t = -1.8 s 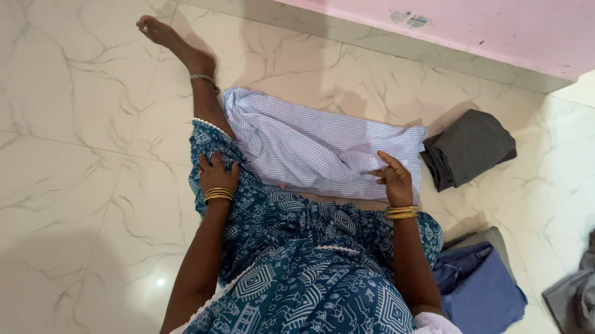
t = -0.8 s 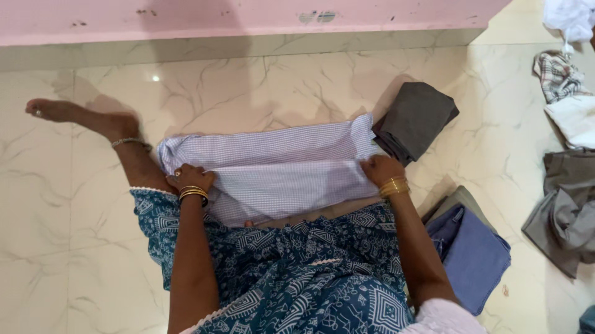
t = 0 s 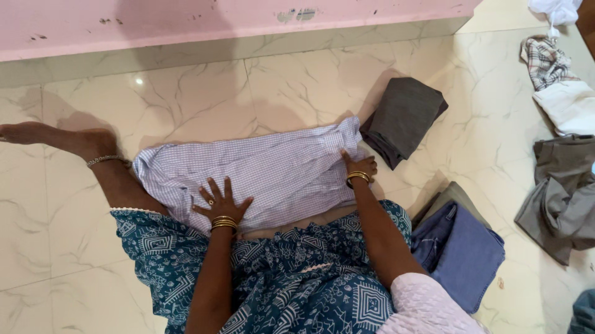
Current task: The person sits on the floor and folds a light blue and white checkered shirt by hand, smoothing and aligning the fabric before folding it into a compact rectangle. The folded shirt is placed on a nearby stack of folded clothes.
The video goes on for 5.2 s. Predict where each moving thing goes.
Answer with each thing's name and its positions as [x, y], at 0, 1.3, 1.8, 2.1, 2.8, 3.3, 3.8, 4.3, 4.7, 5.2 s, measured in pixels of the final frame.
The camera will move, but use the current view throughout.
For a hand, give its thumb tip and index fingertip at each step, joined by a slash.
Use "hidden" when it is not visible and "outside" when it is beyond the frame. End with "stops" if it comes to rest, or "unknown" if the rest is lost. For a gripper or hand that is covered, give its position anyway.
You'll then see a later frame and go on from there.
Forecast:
light blue and white checkered shirt: [256, 178] [282, 160] [279, 164] [266, 156] [268, 140] [257, 166] [259, 163] [265, 182] [264, 184] [256, 187]
left hand: [254, 199]/[226, 178] [179, 218]/[176, 215] [224, 206]/[222, 190] [252, 208]/[245, 194] [226, 197]/[227, 166] [223, 221]/[219, 184] [235, 210]/[231, 189] [217, 180]/[223, 188] [224, 192]/[218, 181] [212, 196]/[203, 180]
right hand: [340, 152]/[375, 157] [239, 205]/[238, 180] [287, 213]/[285, 192] [296, 198]/[283, 182] [291, 205]/[291, 183] [295, 199]/[290, 186] [301, 189]/[296, 182] [302, 166]/[304, 164] [302, 174]/[305, 165] [265, 182]/[259, 167]

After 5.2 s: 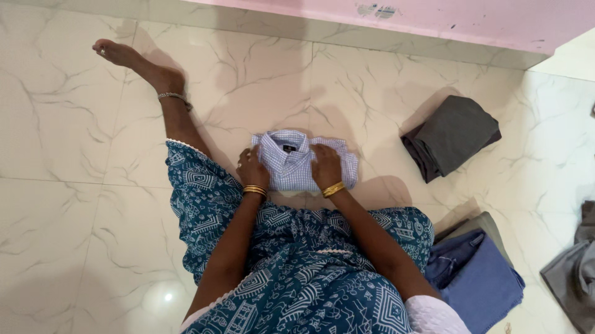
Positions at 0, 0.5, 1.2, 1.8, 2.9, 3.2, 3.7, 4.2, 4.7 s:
light blue and white checkered shirt: [303, 164] [305, 164] [306, 164] [307, 165] [304, 163] [308, 160] [306, 166] [339, 148] [336, 151]
left hand: [260, 163]/[257, 145] [265, 158]/[263, 155] [264, 153]/[270, 152] [261, 150]/[271, 146] [281, 155]/[279, 148] [306, 164]/[295, 146] [282, 160]/[256, 144] [308, 133]/[302, 125] [309, 146]/[297, 131]
right hand: [313, 162]/[312, 147] [309, 167]/[307, 161] [319, 160]/[316, 152] [318, 150]/[320, 149] [327, 166]/[330, 157] [329, 165]/[341, 146] [337, 183]/[354, 165] [354, 177]/[365, 169] [308, 210]/[301, 203]

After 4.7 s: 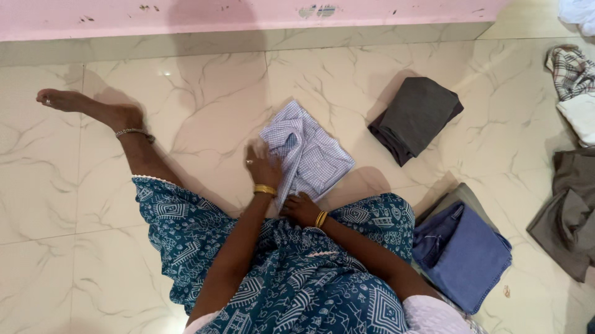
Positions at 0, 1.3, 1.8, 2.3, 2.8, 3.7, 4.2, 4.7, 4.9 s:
light blue and white checkered shirt: [306, 156] [259, 160] [257, 167] [285, 153] [279, 152] [279, 147] [284, 147] stops
left hand: [278, 156]/[263, 143] [265, 187]/[252, 165] [264, 187]/[251, 161] [253, 190]/[233, 158] [219, 193]/[206, 179] [235, 199]/[231, 191] [241, 196]/[226, 178] [239, 200]/[230, 183] [240, 201]/[230, 184]
right hand: [290, 219]/[283, 214] [292, 189]/[301, 152] [291, 169]/[294, 151] [396, 148]/[415, 136] [332, 184]/[336, 168] [328, 183]/[329, 174] [316, 189]/[313, 182] [296, 182]/[284, 177] [296, 178]/[285, 168]

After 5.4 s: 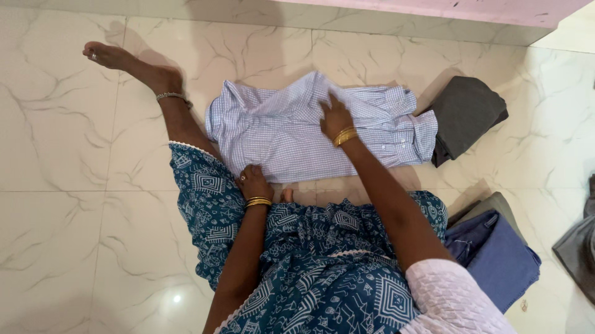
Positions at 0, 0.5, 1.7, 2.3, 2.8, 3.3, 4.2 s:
left hand: [265, 183]/[257, 167] [260, 166]/[254, 165] [248, 174]/[243, 167] [244, 149]/[240, 148] [231, 151]/[223, 150] [229, 153]/[223, 151] [225, 154]/[219, 153]
right hand: [321, 120]/[320, 100] [363, 166]/[363, 152] [363, 215]/[373, 224] [430, 77]/[424, 78] [360, 52]/[352, 33] [403, 164]/[390, 156] [339, 145]/[342, 138]

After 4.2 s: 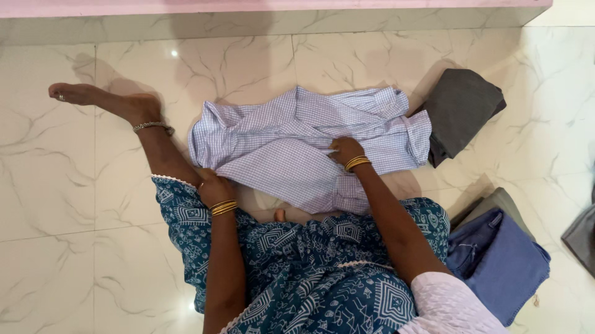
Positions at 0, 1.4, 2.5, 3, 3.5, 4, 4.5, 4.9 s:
light blue and white checkered shirt: [305, 144] [298, 151] [295, 153] [299, 146] [295, 143] [295, 144] [295, 149] [298, 153]
left hand: [217, 176]/[211, 175] [214, 179]/[211, 179] [217, 172]/[214, 170] [216, 177]/[214, 173] [216, 177]/[213, 177] [217, 180]/[209, 168] [240, 179]/[244, 173] [249, 184]/[250, 170]
right hand: [329, 155]/[332, 147] [409, 125]/[412, 125] [337, 188]/[339, 182] [396, 132]/[393, 142] [419, 139]/[412, 141] [403, 154]/[400, 148] [301, 128]/[298, 116] [292, 109]/[288, 97]

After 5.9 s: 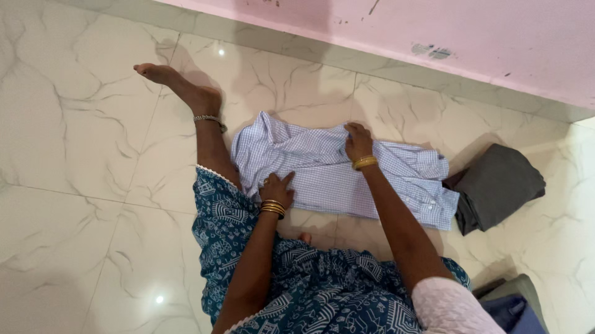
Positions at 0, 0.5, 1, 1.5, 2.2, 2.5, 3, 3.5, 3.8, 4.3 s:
light blue and white checkered shirt: [337, 173] [337, 171] [330, 167] [326, 181] [329, 188] [340, 183] [340, 183] [321, 173] [331, 166] [343, 172]
left hand: [292, 192]/[292, 173] [276, 182]/[274, 172] [305, 179]/[298, 160] [285, 179]/[283, 163] [286, 186]/[285, 167] [285, 180]/[281, 167] [257, 174]/[243, 166] [252, 151]/[250, 145] [333, 145]/[310, 131] [307, 185]/[309, 169]
right hand: [349, 138]/[345, 126] [340, 210]/[333, 204] [360, 188]/[375, 174] [377, 203]/[379, 203] [425, 200]/[438, 198] [399, 188]/[416, 176] [321, 208]/[331, 190] [318, 202]/[318, 190] [371, 211]/[370, 203] [362, 222]/[360, 218]

